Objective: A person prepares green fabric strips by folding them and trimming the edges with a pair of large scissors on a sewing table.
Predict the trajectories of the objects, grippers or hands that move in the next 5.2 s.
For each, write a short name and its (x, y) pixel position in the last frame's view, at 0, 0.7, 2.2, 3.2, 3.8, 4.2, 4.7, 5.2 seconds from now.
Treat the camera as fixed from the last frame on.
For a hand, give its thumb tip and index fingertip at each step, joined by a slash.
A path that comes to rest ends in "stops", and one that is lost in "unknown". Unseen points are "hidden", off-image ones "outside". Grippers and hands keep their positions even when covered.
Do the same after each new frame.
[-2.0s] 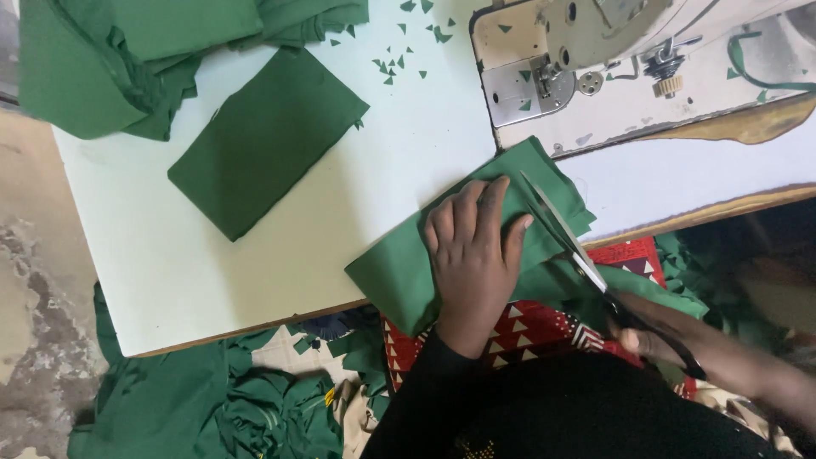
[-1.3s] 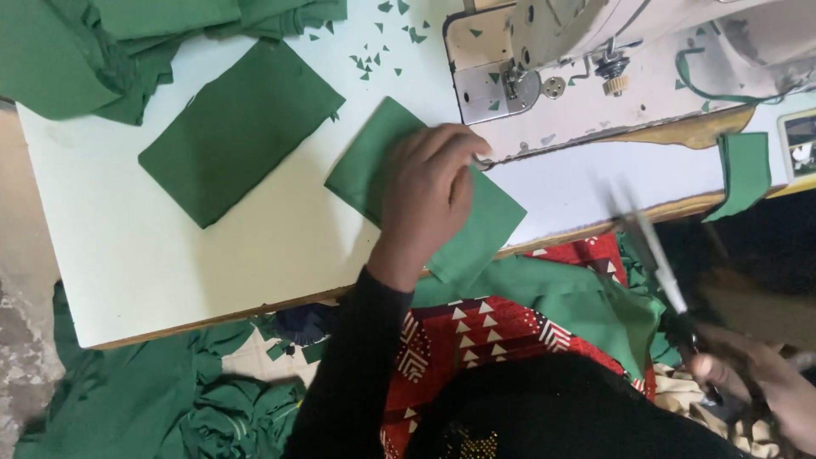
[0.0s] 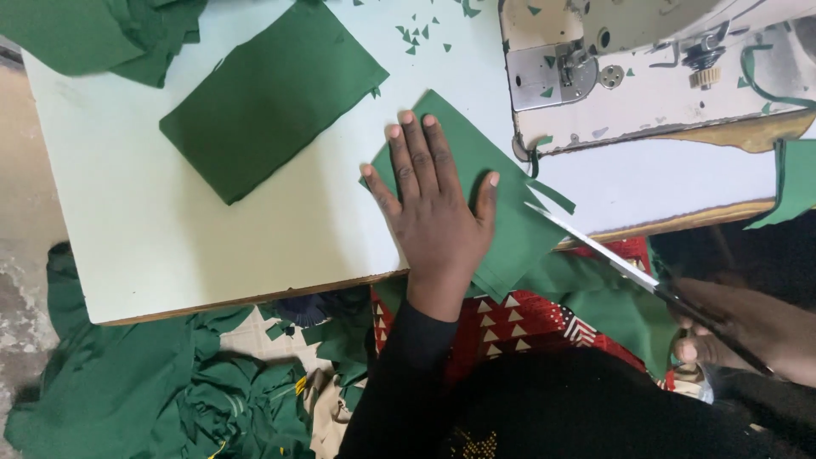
large black-handled scissors: (648, 283) (598, 282) (679, 284) (652, 236) (780, 137) outside outside outside
folded green fabric piece: (469, 198) (477, 222) (507, 236) outside outside stops
long green fabric strip: (599, 296) (599, 296) (599, 296) (599, 296) (599, 296) (622, 301) (642, 278) (667, 255)
thin green fabric trimmings: (551, 195) (551, 195) (716, 91) (543, 86) (607, 98) (692, 371) stops
left hand: (495, 172)/(428, 120) (491, 201)/(446, 151) (505, 177)/(485, 172) outside (597, 149)/(606, 148) (652, 307)/(657, 277) (579, 292)/(609, 277) (499, 353)/(525, 321)
right hand: (664, 346)/(649, 320) (606, 328)/(609, 343) (662, 338)/(653, 321) (622, 283)/(628, 290) (744, 186)/(757, 191) (802, 144)/outside outside outside

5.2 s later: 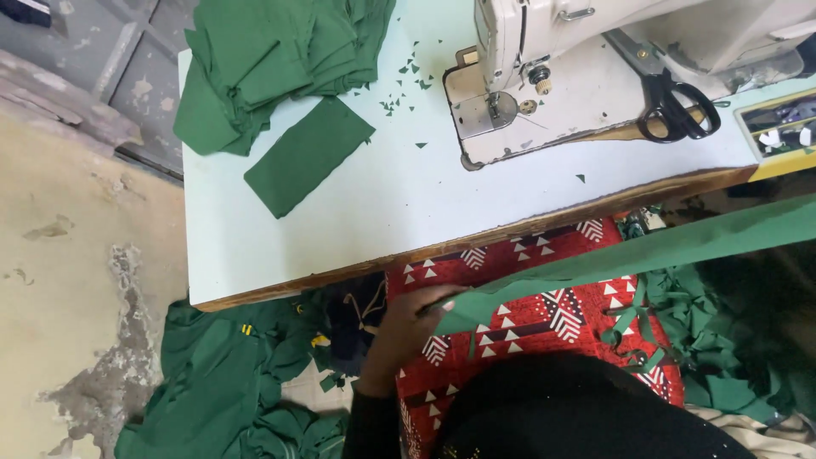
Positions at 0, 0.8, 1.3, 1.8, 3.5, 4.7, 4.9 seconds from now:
large black-handled scissors: (660, 89) (660, 89) (660, 89) hidden (635, 96) (538, 266) (529, 254)
long green fabric strip: (637, 255) (546, 277) (581, 265) (519, 261) (368, 195) (437, 220) (436, 218)
left hand: (445, 310)/(467, 286) (538, 295)/(545, 294) (507, 280)/(513, 275) (358, 271)/(361, 281) (384, 172)/(373, 151) (474, 200)/(451, 172) (474, 198)/(450, 171)
right hand: (786, 68)/(779, 67) (552, 311)/(546, 275) (647, 271)/(634, 258) (546, 173)/(546, 160) (657, 186)/(665, 133) (574, 321)/(559, 315) (554, 313)/(552, 313)

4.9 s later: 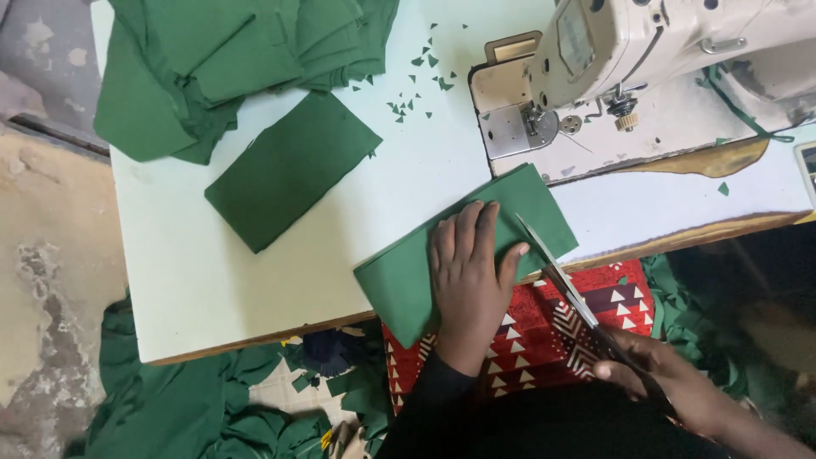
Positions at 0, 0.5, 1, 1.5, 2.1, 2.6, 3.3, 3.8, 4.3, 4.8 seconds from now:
large black-handled scissors: (590, 319) (563, 280) (695, 330) (613, 294) (568, 273) (561, 290) (602, 270) (650, 306) (692, 310) (767, 174)
long green fabric strip: (462, 252) (457, 246) (458, 223) (461, 231) (460, 229) (466, 250) (480, 261) (546, 283) (585, 316) outside
left hand: (525, 246)/(493, 207) (523, 241)/(494, 204) (494, 220)/(516, 223) (513, 243)/(437, 183) (452, 203)/(417, 163) (483, 242)/(443, 199) (488, 244)/(456, 197) (571, 246)/(568, 237) (615, 229)/(598, 240) (259, 114)/(224, 90)
right hand: (600, 370)/(590, 364) (579, 331)/(562, 333) (699, 379)/(675, 377) (621, 363)/(630, 328) (577, 329)/(577, 291) (564, 342)/(568, 287) (609, 314)/(601, 328) (620, 370)/(654, 320) (646, 328)/(648, 321) (706, 216)/(727, 206)

